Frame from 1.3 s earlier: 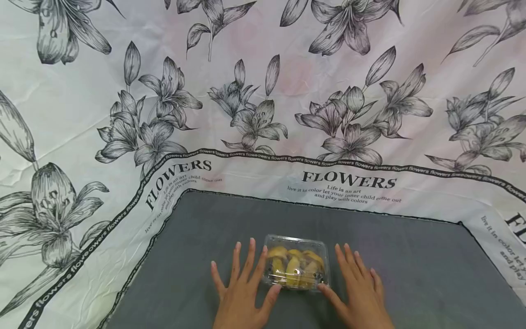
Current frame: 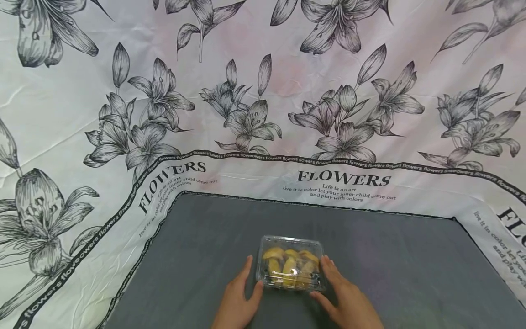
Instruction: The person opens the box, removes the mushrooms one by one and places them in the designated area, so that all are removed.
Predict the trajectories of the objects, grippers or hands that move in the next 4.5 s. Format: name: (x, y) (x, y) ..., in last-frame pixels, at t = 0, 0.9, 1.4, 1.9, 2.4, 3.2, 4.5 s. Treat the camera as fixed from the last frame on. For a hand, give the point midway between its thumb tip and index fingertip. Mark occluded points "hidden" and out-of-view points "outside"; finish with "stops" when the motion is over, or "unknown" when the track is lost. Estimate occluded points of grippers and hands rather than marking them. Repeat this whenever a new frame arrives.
clear plastic box with hinged lid: (290, 264) (290, 262) (290, 261) (290, 260) (292, 261) (293, 253) (292, 248)
right hand: (318, 274) (316, 273) (315, 274) (314, 269) (323, 250) (329, 221) (326, 224)

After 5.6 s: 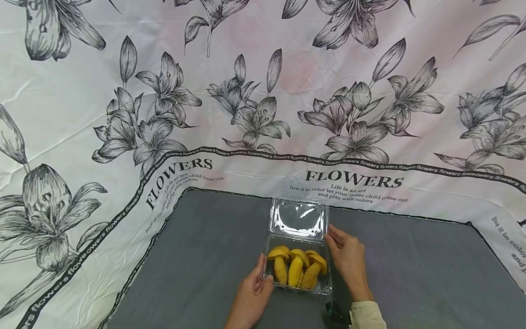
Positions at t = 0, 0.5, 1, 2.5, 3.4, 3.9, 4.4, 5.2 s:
dark yellow mushroom: (312, 270) (312, 270) (312, 270) (312, 270) (312, 270) (313, 270) (314, 270) (329, 262)
right hand: (331, 228) (329, 230) (330, 232) (336, 245) (321, 259) (323, 259) (326, 257) (338, 244)

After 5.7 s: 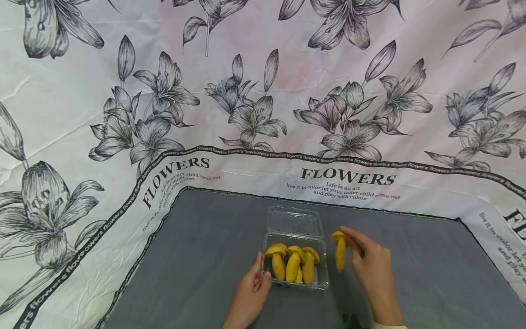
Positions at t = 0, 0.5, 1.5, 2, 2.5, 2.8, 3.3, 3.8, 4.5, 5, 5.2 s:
dark yellow mushroom: (340, 249) (348, 242) (343, 243) (340, 244) (339, 244) stops
right hand: (349, 232) (356, 224) (348, 228) (344, 231) (342, 231) (342, 230) (343, 227) (341, 220) (334, 216) (318, 231) (313, 235)

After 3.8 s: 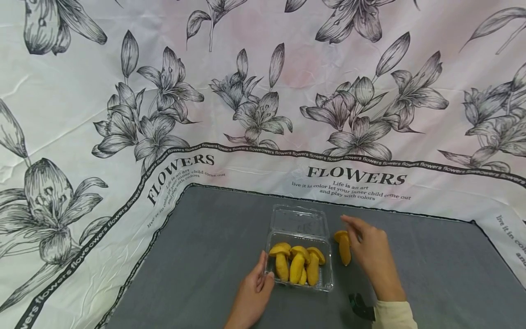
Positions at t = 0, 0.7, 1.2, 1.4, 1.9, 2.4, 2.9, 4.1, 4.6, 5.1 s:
bright yellow mushroom: (297, 264) (297, 264) (297, 264) (297, 264) (297, 264) (297, 264) (296, 264) (303, 262) (311, 259) (320, 255)
right hand: (347, 221) (340, 217) (323, 232) (318, 236) (308, 245) (304, 249) (303, 249) (308, 242) (315, 239) (325, 235)

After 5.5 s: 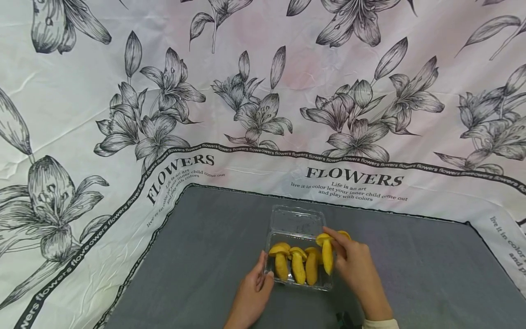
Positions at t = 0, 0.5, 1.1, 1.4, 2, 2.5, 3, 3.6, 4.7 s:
bright yellow mushroom: (326, 253) (340, 250) (356, 250) (363, 249) (372, 250) (374, 252) (372, 253) (370, 253) (367, 252)
right hand: (331, 233) (346, 232) (363, 231) (369, 230) (379, 232) (381, 234) (379, 237) (376, 236) (371, 236)

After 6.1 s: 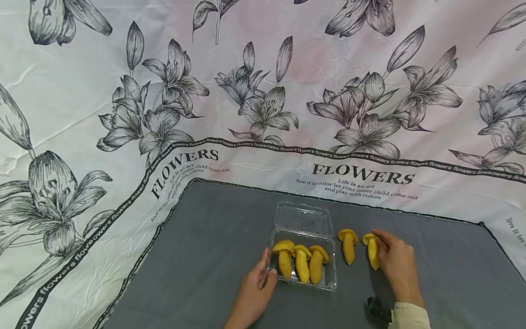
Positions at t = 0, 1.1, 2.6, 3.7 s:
right hand: (379, 234) (385, 229) (364, 218) (304, 233)

